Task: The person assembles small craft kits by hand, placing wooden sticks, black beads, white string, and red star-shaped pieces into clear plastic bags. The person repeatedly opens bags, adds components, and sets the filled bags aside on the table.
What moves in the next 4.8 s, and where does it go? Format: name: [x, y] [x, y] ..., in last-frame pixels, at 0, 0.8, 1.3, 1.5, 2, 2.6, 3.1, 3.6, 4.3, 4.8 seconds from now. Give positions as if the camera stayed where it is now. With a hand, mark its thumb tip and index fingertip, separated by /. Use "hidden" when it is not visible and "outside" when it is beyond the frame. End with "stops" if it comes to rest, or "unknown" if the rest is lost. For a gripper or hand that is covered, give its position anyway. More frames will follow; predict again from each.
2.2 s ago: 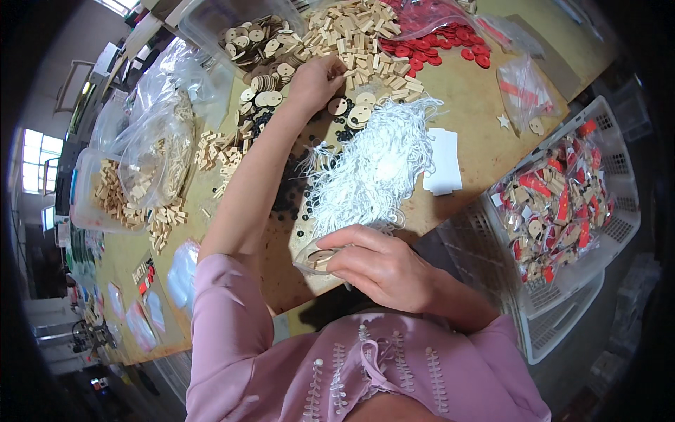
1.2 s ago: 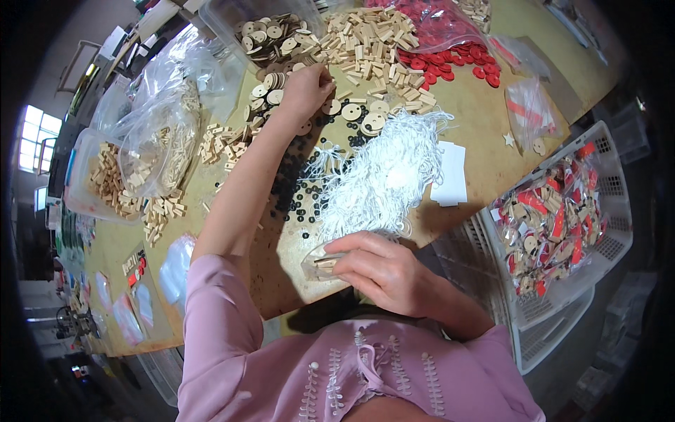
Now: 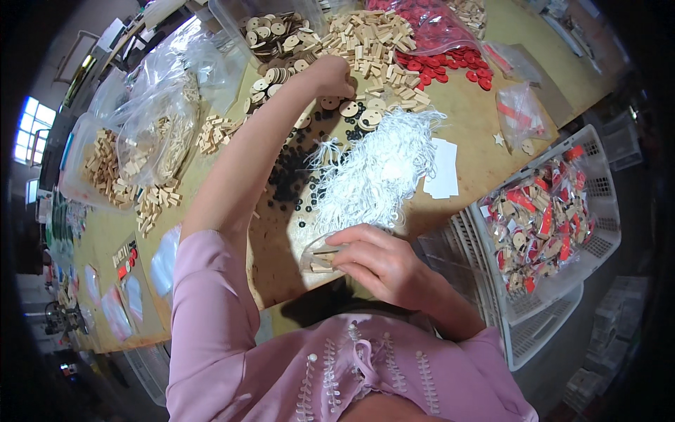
clear zip bag: [322, 257] [284, 262] [273, 268] [280, 271] [336, 239] [325, 223] [313, 199] [323, 213] [297, 212] [309, 211]
few flat wooden blocks: [349, 84] [281, 242] hidden hidden hidden hidden hidden hidden hidden hidden
red round discs: hidden hidden hidden hidden hidden hidden [452, 79] [320, 183] [298, 205] [310, 208]
left hand: [347, 91]/[340, 84] [289, 259]/[291, 236] [251, 253]/[254, 240] [270, 257]/[268, 247] [327, 229]/[320, 224] [323, 240]/[317, 237] [310, 220]/[311, 211] [316, 225]/[314, 215] [291, 212]/[288, 204] [301, 212]/[300, 205]
right hand: [342, 268]/[340, 263] [309, 269]/[301, 266] [300, 269]/[292, 264] [302, 258]/[297, 253] [355, 209]/[348, 203] [442, 77]/[447, 67] [447, 71]/[448, 75] [323, 176]/[314, 170] [451, 167]/[453, 154] [451, 189]/[450, 180]

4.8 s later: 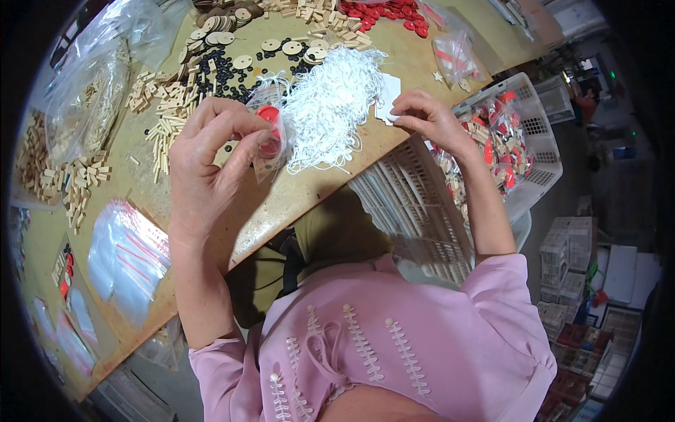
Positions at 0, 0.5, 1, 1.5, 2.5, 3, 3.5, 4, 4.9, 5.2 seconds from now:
clear zip bag: [268, 133] [268, 145] [268, 154] [272, 152] [330, 201] [326, 204] [257, 206] [241, 232] [250, 229] [254, 233]
red flag strip with yellow stars: [388, 110] [388, 61] [293, 107] [278, 136] [331, 207] [331, 199] [255, 202] [255, 213] [256, 230] [256, 233]
piece of white string: hidden hidden hidden hidden [266, 79] [242, 39] [261, 208] [241, 232] hidden hidden
left hand: [259, 136]/[257, 127] [258, 148]/[259, 136] [262, 153]/[266, 138] [264, 146]/[263, 131] [265, 70]/[263, 66] [225, 31]/[230, 27] [233, 191]/[233, 178] [260, 253]/[239, 234] [241, 221]/[239, 213] [244, 219]/[239, 212]
right hand: [397, 121]/[395, 113] [436, 57]/[423, 41] [321, 70]/[296, 68] [286, 128]/[279, 132] [348, 198]/[344, 193] [355, 201]/[346, 198] [281, 209]/[269, 205] [264, 236]/[253, 234] [258, 212]/[255, 210] [258, 221]/[260, 222]

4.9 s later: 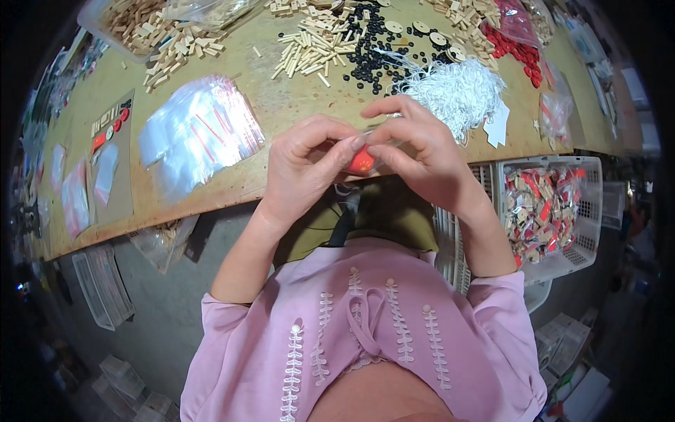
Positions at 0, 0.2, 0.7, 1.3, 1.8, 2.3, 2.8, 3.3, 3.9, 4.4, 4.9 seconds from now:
clear zip bag: [361, 157] [359, 163] [363, 161] [367, 161] [371, 161] [372, 175] [397, 184] [509, 200] [406, 191] [398, 204] [399, 201]
red flag strip with yellow stars: [362, 161] [358, 165] [362, 166] [370, 163] [370, 165] [374, 183] [397, 189] [512, 200] [405, 198] [398, 208] [396, 205]
left hand: [356, 145]/[357, 139] [358, 146]/[356, 138] [345, 136]/[346, 141] [354, 142]/[353, 141] [347, 139]/[348, 143] [372, 146]/[365, 145] [362, 188]/[361, 180] [334, 171]/[330, 167] [389, 187]/[385, 187] [382, 186]/[378, 187] [379, 181]/[378, 178]
right hand: [376, 146]/[375, 143] [370, 154]/[369, 157] [390, 132]/[382, 122] [381, 131]/[370, 131] [391, 132]/[383, 123] [383, 146]/[377, 141] [419, 155]/[407, 156] [524, 177]/[522, 166] [427, 173]/[423, 156] [408, 184]/[399, 176] [422, 167]/[411, 162]

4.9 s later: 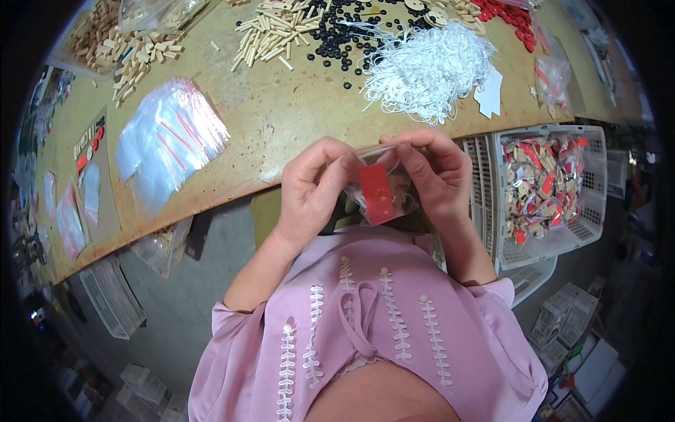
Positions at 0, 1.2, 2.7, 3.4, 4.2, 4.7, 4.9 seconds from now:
clear zip bag: [380, 188] [511, 163] hidden hidden hidden hidden hidden
clear zip bag: hidden hidden [320, 131] [291, 155] [255, 132] [268, 128] [284, 143]
red flag strip with yellow stars: [377, 193] [514, 168] hidden hidden hidden hidden hidden
few flat wooden blocks: hidden hidden hidden hidden [189, 42] [274, 115] [292, 154]
left hand: [356, 167]/[354, 164] [286, 182]/[282, 182] [305, 158]/[307, 158] [292, 193]/[284, 188] [185, 49]/[183, 30] [254, 106]/[265, 76] [239, 10]/outside
right hand: [403, 148]/[390, 143] [532, 143]/[524, 136] [315, 154]/[326, 166] [312, 178]/[298, 163] [285, 128]/[272, 120] [308, 139]/[293, 129] [326, 150]/[310, 141]

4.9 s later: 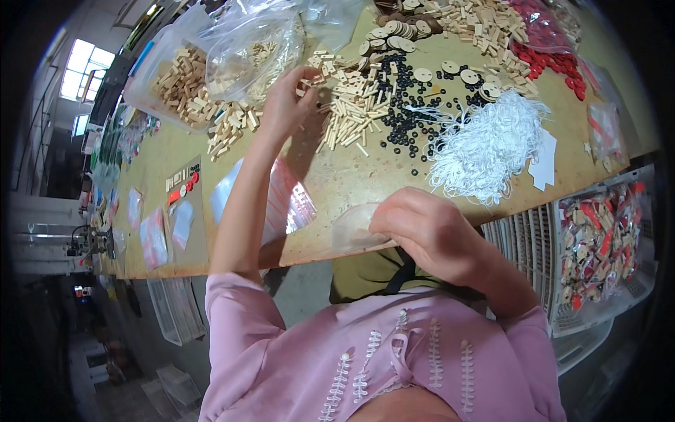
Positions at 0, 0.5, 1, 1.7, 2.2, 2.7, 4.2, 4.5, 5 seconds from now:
clear zip bag: [359, 227] [380, 219] [369, 205] [377, 194] [367, 214] [376, 218] [377, 220] [393, 233] [412, 224]
few flat wooden blocks: [364, 236] [385, 231] [368, 217] [375, 207] hidden hidden hidden hidden hidden
few short wooden pieces: hidden [314, 75] [329, 80] [368, 153] [372, 218] [379, 221] hidden hidden hidden
few thin wooden sticks: hidden hidden hidden hidden hidden [333, 128] [382, 219] [397, 233] [416, 224]
left hand: [318, 89]/[317, 76] [309, 69]/[308, 66] [331, 87]/[338, 74] [357, 154]/[355, 146] [330, 148]/[328, 140] [334, 127]/[325, 128] [369, 190]/[369, 172] [405, 151]/[391, 112] [407, 134]/[408, 122]
right hand: [392, 234]/[379, 228] [410, 221]/[398, 215] [395, 214]/[390, 208] [402, 209]/[399, 201] [388, 233]/[376, 223] [401, 237]/[394, 228] [400, 236]/[394, 230] [415, 255]/[412, 248] [435, 243]/[435, 237]

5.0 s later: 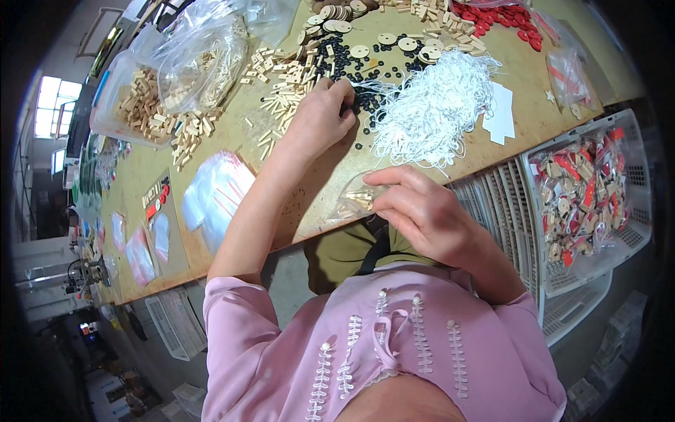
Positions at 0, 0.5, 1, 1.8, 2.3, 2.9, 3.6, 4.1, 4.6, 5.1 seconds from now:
clear zip bag: [356, 197] [350, 202] [345, 204] [343, 200] [338, 191] [327, 183] [342, 177] [360, 155] [395, 142] [411, 144]
handful of black beads: [347, 108] [338, 111] [329, 115] [334, 122] [304, 118] [323, 143] [347, 176] [363, 156] hidden hidden
round wooden disc: [360, 51] [360, 51] [360, 51] [360, 51] [360, 51] [360, 51] [360, 51] [357, 51] [383, 56] [412, 150]
left hand: [350, 113]/[349, 101] [346, 95]/[343, 92] [303, 96]/[342, 86] [320, 110]/[351, 91] [278, 100]/[311, 84] [262, 108]/[333, 113] [272, 99]/[270, 93] [348, 51]/[348, 43] [378, 53]/[372, 43] [417, 36]/[427, 24]
right hand: [385, 213]/[381, 207] [382, 213]/[377, 208] [380, 208]/[371, 203] [377, 206]/[370, 199] [369, 194]/[368, 187] [344, 182]/[341, 175] [373, 173]/[369, 167] [389, 164]/[388, 158] [420, 149]/[421, 141] [430, 167]/[432, 161]

